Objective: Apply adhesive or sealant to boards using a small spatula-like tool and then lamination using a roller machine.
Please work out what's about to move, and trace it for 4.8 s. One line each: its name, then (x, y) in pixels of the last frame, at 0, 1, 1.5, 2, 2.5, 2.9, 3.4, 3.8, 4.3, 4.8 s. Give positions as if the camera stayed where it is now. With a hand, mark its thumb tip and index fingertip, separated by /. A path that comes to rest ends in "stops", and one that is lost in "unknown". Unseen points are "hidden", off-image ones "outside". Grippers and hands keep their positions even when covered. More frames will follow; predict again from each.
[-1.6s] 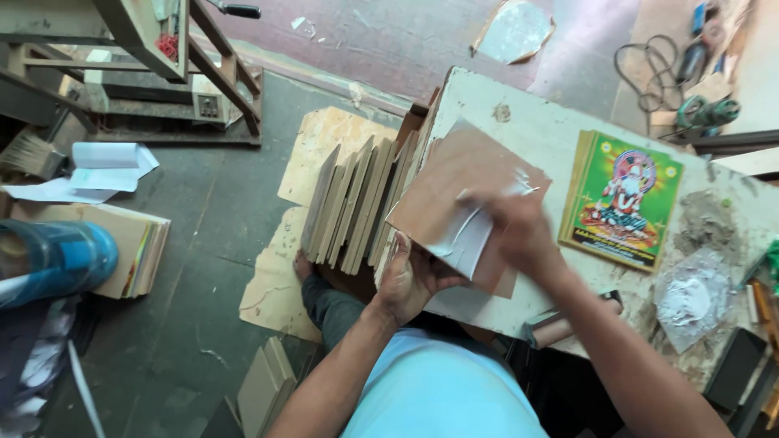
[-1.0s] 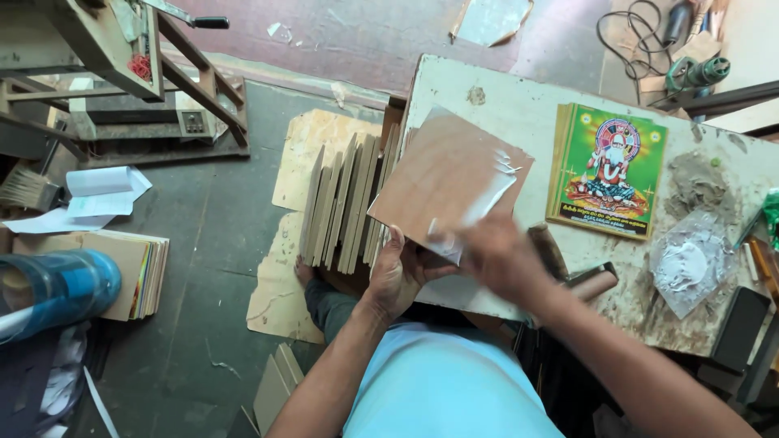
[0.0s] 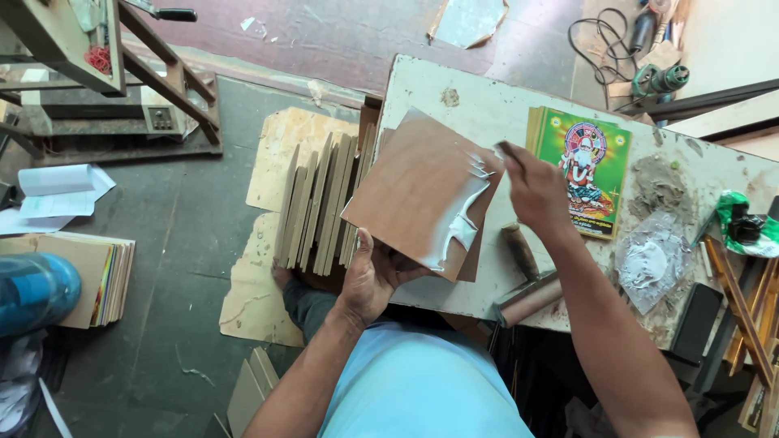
small flat glue spatula: (508, 156) (428, 270) (503, 241) (499, 225) (494, 173) (453, 294) (560, 271) (631, 253) (626, 275) (626, 275)
left hand: (360, 229)/(404, 215) (372, 228)/(412, 220) (364, 228)/(401, 217) (367, 231)/(406, 222) (370, 236)/(405, 221) (371, 236)/(408, 222) (391, 254)/(397, 252) (356, 249)/(363, 257) (341, 250)/(342, 241) (335, 254)/(335, 242)
right hand: (511, 155)/(507, 142) (451, 276)/(422, 253) (508, 263)/(498, 240) (516, 231)/(511, 212) (503, 182)/(493, 170) (469, 302)/(445, 288) (596, 286)/(584, 269) (603, 283)/(625, 265) (582, 215)/(611, 207) (564, 218)/(609, 214)

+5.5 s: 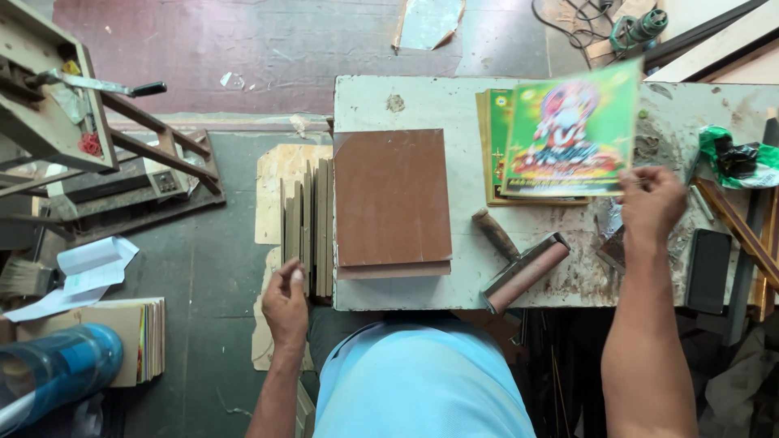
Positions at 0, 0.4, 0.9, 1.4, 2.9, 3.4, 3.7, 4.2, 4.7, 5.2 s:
green printed deity poster: (570, 131) (443, 143) (385, 188) (386, 184) (381, 186) stops
left hand: (299, 274)/(300, 259) (358, 231)/(355, 214) (343, 243)/(337, 245) (343, 242)/(336, 244) (340, 243)/(331, 245) (347, 252)/(326, 263) (348, 254)/(325, 265) (347, 255)/(325, 265) (347, 229)/(323, 238) (345, 163)/(326, 177)
right hand: (626, 176)/(633, 174) (510, 208)/(517, 210) (443, 242)/(449, 227) (442, 239)/(449, 240) (437, 236)/(446, 242) (435, 242)/(450, 258) (436, 243)/(448, 259) (435, 246)/(447, 261) (432, 225)/(452, 237) (430, 161)/(442, 173)

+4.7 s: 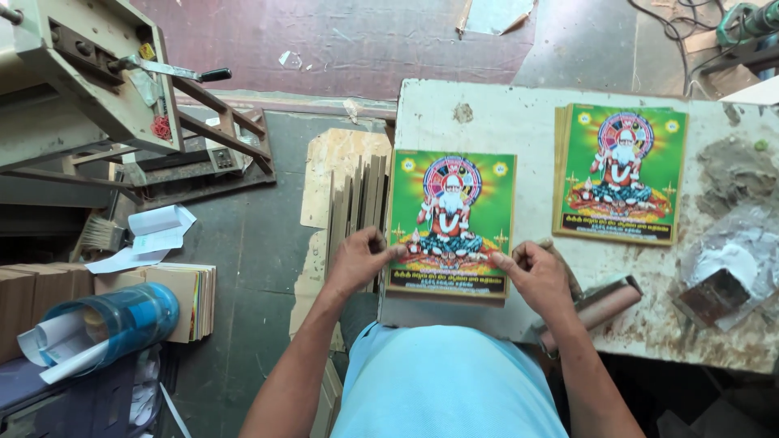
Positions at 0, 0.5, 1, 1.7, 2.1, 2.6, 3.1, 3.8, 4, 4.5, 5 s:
green printed deity poster: (452, 223) (448, 244) (450, 237) (449, 218) (449, 217) (478, 206) (487, 212) (474, 225) (478, 214) (480, 218) (472, 231)
hand roller with wooden handle: (594, 304) (594, 304) (594, 304) (580, 303) (626, 334) (525, 262) (564, 133) (496, 304) (481, 278) (502, 137) (467, 295)
left hand: (404, 251)/(378, 256) (408, 179)/(386, 191) (407, 190)/(388, 196) (400, 243)/(376, 211) (407, 246)/(389, 210) (423, 258)/(411, 217) (431, 261)/(419, 220) (418, 277)/(407, 237) (423, 273)/(410, 232) (428, 275)/(417, 231) (414, 288)/(413, 246)
right hand: (495, 257)/(515, 270) (501, 185)/(512, 199) (500, 210)/(517, 225) (551, 283)/(569, 249) (611, 311)/(624, 333) (531, 240)/(539, 249) (576, 119)/(581, 132) (507, 266)/(510, 275) (493, 240)/(496, 244) (524, 111)/(527, 120) (490, 247)/(494, 255)

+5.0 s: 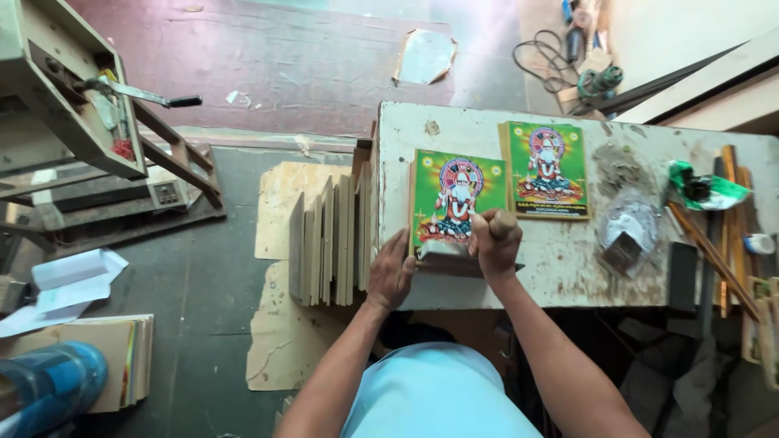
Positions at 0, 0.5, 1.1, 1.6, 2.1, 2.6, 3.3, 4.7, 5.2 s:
green printed deity poster: (459, 207) (460, 208) (471, 214) (472, 219) (492, 204) (486, 214) (474, 232) (409, 230) (442, 283)
hand roller with wooden handle: (467, 248) (469, 197) (484, 138) (477, 171) (450, 259) (470, 231) (570, 133) (620, 277) (626, 283)
left hand: (415, 258)/(407, 227) (438, 258)/(405, 224) (439, 259)/(407, 224) (447, 262)/(386, 218) (449, 256)/(386, 225) (461, 275)/(396, 225) (477, 248)/(445, 202) (377, 234)/(363, 244) (423, 350)/(419, 347)
right hand: (476, 216)/(479, 223) (481, 161)/(481, 173) (490, 108)/(494, 119) (465, 152)/(473, 164) (429, 250)/(439, 257) (475, 203)/(477, 209) (545, 118)/(559, 133) (549, 303)/(564, 292) (578, 310)/(564, 299)

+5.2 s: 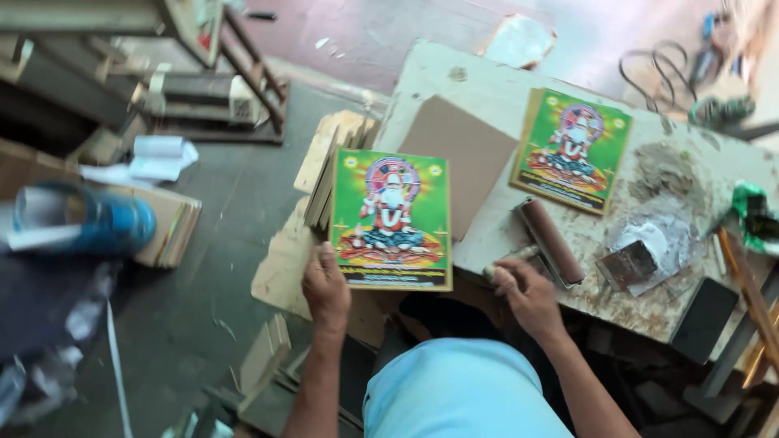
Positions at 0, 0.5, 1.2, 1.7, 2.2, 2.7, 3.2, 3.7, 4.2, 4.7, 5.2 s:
green printed deity poster: (391, 220) (335, 290) (420, 389) (424, 364) (393, 413) (330, 406) stops
hand roller with wooden handle: (542, 247) (591, 133) stops
roller machine crank handle: hidden hidden (376, 270) (376, 270) (376, 270) (358, 254) (366, 246) (373, 238) (381, 230) (325, 158) (263, 197)
left hand: (326, 244)/(335, 252) (296, 358)/(310, 364) outside (472, 418)/(453, 420) outside outside outside outside outside outside outside
right hand: (499, 273)/(496, 264) (405, 299)/(394, 299) (468, 345)/(457, 344) (457, 318)/(451, 322) (424, 281)/(427, 287) (351, 240)/(343, 241) (352, 242)/(339, 237) (376, 222)/(362, 223) (383, 242)/(367, 228) (303, 178)/(313, 169) (243, 189)/(260, 191)

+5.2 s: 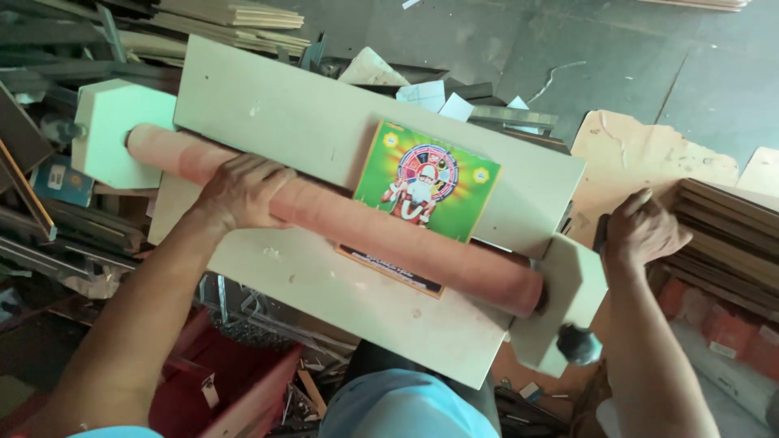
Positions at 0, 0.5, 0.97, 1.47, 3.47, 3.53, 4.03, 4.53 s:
green printed deity poster: (420, 204) (420, 204) (413, 171) (395, 152) hidden hidden hidden hidden
roller machine crank handle: (627, 229) (608, 289) (575, 334) (534, 391) (420, 351) (419, 352) (393, 314) hidden
left hand: (289, 223)/(291, 173) (268, 244)/(270, 182) (375, 104)/(375, 100) (357, 108)/(372, 114) (409, 370)/(423, 345) (419, 356)/(429, 324) (395, 300)/(397, 291) unknown
right hand: (645, 193)/(634, 211) (586, 254)/(587, 279) (559, 355)/(564, 373) (502, 395)/(518, 387) unknown

